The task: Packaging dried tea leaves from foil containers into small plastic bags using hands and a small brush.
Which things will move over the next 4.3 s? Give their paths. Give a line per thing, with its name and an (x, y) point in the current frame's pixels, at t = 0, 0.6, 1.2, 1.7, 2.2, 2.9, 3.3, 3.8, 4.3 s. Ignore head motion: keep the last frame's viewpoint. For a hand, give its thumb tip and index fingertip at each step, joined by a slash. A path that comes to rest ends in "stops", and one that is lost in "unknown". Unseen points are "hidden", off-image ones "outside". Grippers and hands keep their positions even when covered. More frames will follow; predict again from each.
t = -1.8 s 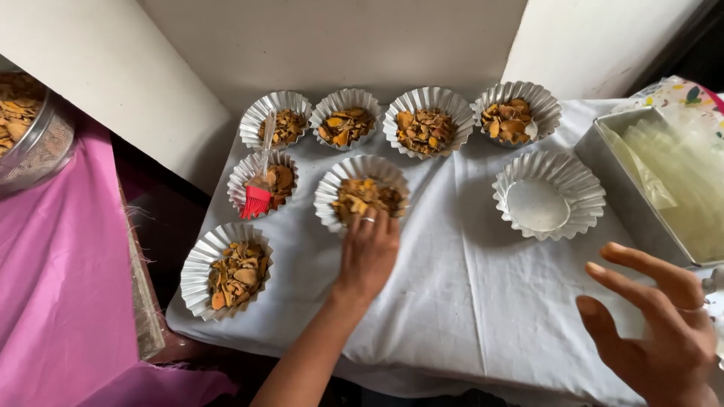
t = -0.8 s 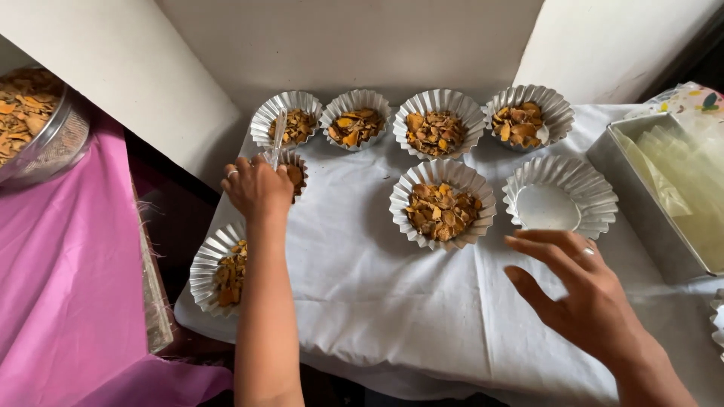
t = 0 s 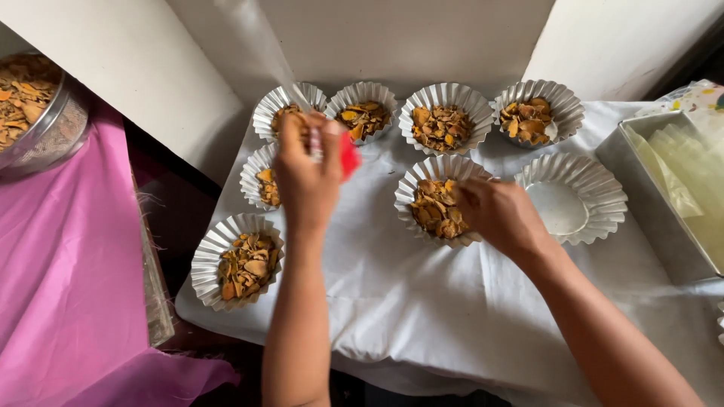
red silicone brush with clear handle: (308, 111) (424, 184) (403, 179) (399, 173) (437, 192) (388, 179) (386, 182) (404, 186) (404, 181)
pointed dried orange slice: hidden (486, 172) (527, 194) (561, 211) stops
oval dried orange slice: hidden hidden hidden hidden (495, 181) (544, 208) stops
left hand: (331, 123)/(321, 125) (449, 175)/(447, 166) (435, 165)/(433, 156) (432, 161)/(427, 153) (458, 186)/(461, 178) (424, 164)/(419, 155) (427, 169)/(424, 160) (434, 171)/(434, 164) (442, 173)/(440, 164)
right hand: (453, 202)/(456, 199) (504, 169)/(497, 163) (544, 186)/(553, 174) (460, 213)/(466, 211) (489, 181)/(488, 174) (444, 213)/(449, 206) (471, 191)/(474, 185) (554, 188)/(553, 192) (460, 228)/(470, 224)

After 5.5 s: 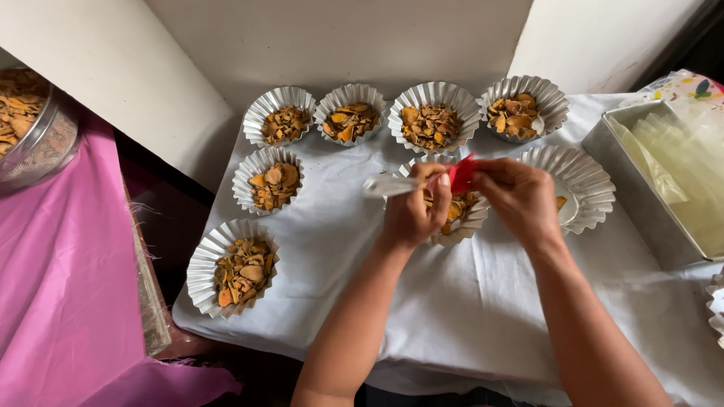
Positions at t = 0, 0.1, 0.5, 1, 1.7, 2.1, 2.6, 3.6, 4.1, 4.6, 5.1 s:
red silicone brush with clear handle: (419, 182) (410, 174) (391, 174) (387, 173) (388, 172) (389, 172) (395, 179) (389, 182) (388, 179) (396, 182) (420, 181)
fluted metal tin of dried slices: (441, 201) (441, 201) (441, 201) (441, 201) (451, 193) (464, 191) stops
left hand: (448, 179)/(449, 174) (438, 172)/(436, 167) (423, 166)/(421, 160) (422, 165)/(419, 159) (422, 166)/(418, 158) (422, 167)/(418, 161) (427, 168)/(427, 160) (430, 171)/(426, 162) (424, 167)/(422, 159) (432, 170)/(428, 159) (447, 177)/(446, 170)
right hand: (466, 178)/(468, 162) (483, 172)/(483, 159) (475, 192)/(482, 184) (480, 195)/(484, 193) (496, 195)/(504, 193) (478, 182)/(506, 184) (494, 181)/(496, 181) (470, 197)/(475, 196) (544, 191)/(567, 194) (445, 212)/(455, 205) (477, 176)/(480, 174)

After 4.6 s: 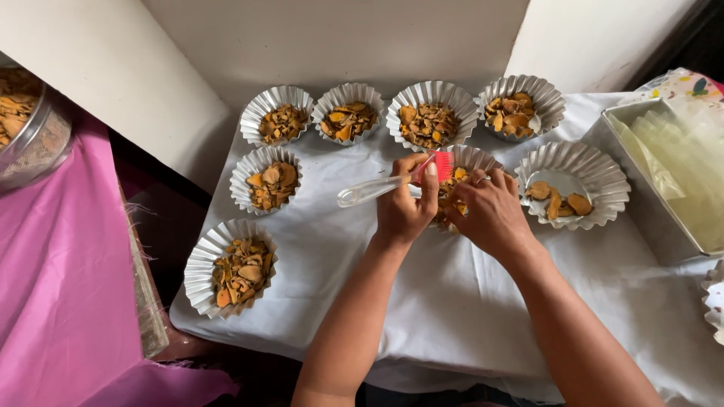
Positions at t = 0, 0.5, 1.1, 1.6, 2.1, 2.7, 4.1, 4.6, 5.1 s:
red silicone brush with clear handle: (396, 182) (421, 181) (399, 177) (400, 184) (401, 176) (404, 176) (393, 174) (401, 180) (389, 178)
left hand: (432, 169)/(428, 158) (448, 176)/(447, 170) (432, 165)/(431, 159) (444, 173)/(442, 164) (434, 168)/(431, 161) (438, 170)/(435, 163) (429, 164)/(425, 158) (440, 171)/(436, 163) (427, 162)/(422, 155)
right hand: (445, 212)/(454, 204) (477, 175)/(480, 173) (461, 211)/(473, 198) (471, 194)/(475, 184) (562, 182)/(562, 186) (473, 208)/(480, 204) (462, 187)/(465, 179) (496, 175)/(497, 172) (479, 185)/(476, 178)

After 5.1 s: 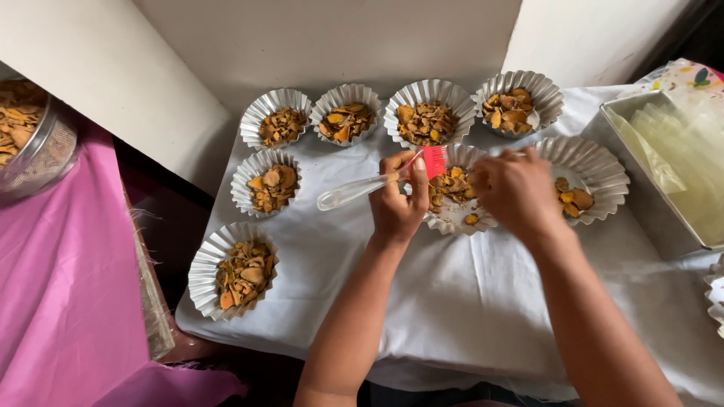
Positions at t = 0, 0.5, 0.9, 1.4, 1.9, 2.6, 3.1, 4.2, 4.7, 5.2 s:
red silicone brush with clear handle: (384, 180) (387, 179) (399, 176) (398, 174) (410, 188) (383, 174) (383, 173) (397, 180) (396, 184) (407, 180)
left hand: (421, 163)/(416, 156) (424, 164)/(421, 159) (434, 170)/(430, 162) (429, 167)/(424, 156) (450, 181)/(444, 166) (418, 160)/(412, 152) (419, 159)/(412, 151) (433, 170)/(428, 160) (436, 171)/(433, 163) (440, 172)/(439, 166)
right hand: (476, 184)/(473, 177) (468, 192)/(466, 186) (531, 175)/(533, 169) (473, 195)/(465, 188) (482, 170)/(487, 163) (466, 176)/(463, 175) (458, 183)/(462, 180) (531, 173)/(530, 162) (482, 192)/(488, 189) (548, 180)/(563, 178)

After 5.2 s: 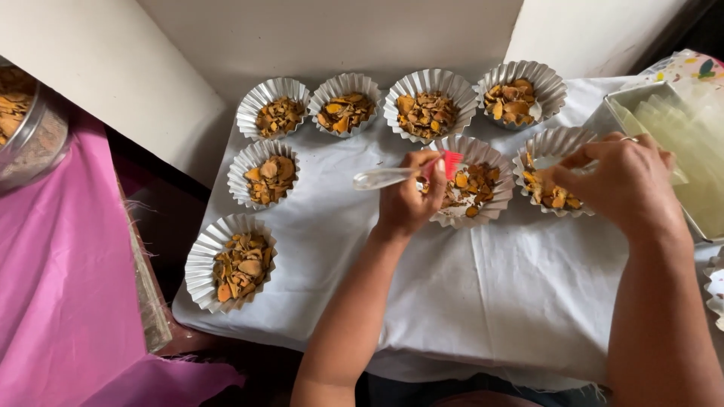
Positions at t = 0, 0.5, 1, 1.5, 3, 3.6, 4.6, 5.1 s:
red silicone brush with clear handle: (408, 173) (398, 171) (428, 180) (399, 170) (396, 172) (386, 170) (413, 184) (393, 173)
left hand: (442, 165)/(442, 159) (431, 160)/(429, 153) (455, 173)/(455, 164) (431, 162)/(428, 154) (428, 161)/(424, 155) (420, 155)/(417, 150) (451, 173)/(445, 163) (427, 160)/(421, 150)
right hand: (551, 174)/(566, 172) (462, 187)/(462, 176) (489, 158)/(487, 159) (486, 178)/(493, 159) (567, 172)/(553, 167) (461, 202)/(457, 191) (484, 164)/(481, 157) (545, 169)/(534, 169)

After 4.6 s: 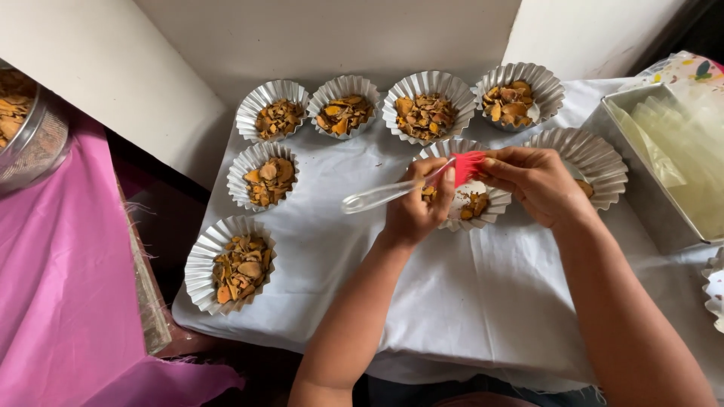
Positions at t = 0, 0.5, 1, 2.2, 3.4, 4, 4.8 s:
red silicone brush with clear handle: (414, 184) (394, 173) (394, 172) (405, 174) (383, 170) (387, 162) (394, 163)
left hand: (452, 173)/(446, 163) (428, 160)/(423, 150) (429, 158)/(425, 150) (446, 166)/(442, 161) (416, 153)/(414, 152) (426, 156)/(423, 152) (431, 156)/(424, 149)
right hand: (485, 164)/(483, 157) (546, 169)/(536, 169) (469, 206)/(476, 210) (474, 175)/(476, 154) (443, 208)/(436, 190) (472, 180)/(471, 175) (562, 177)/(555, 172)

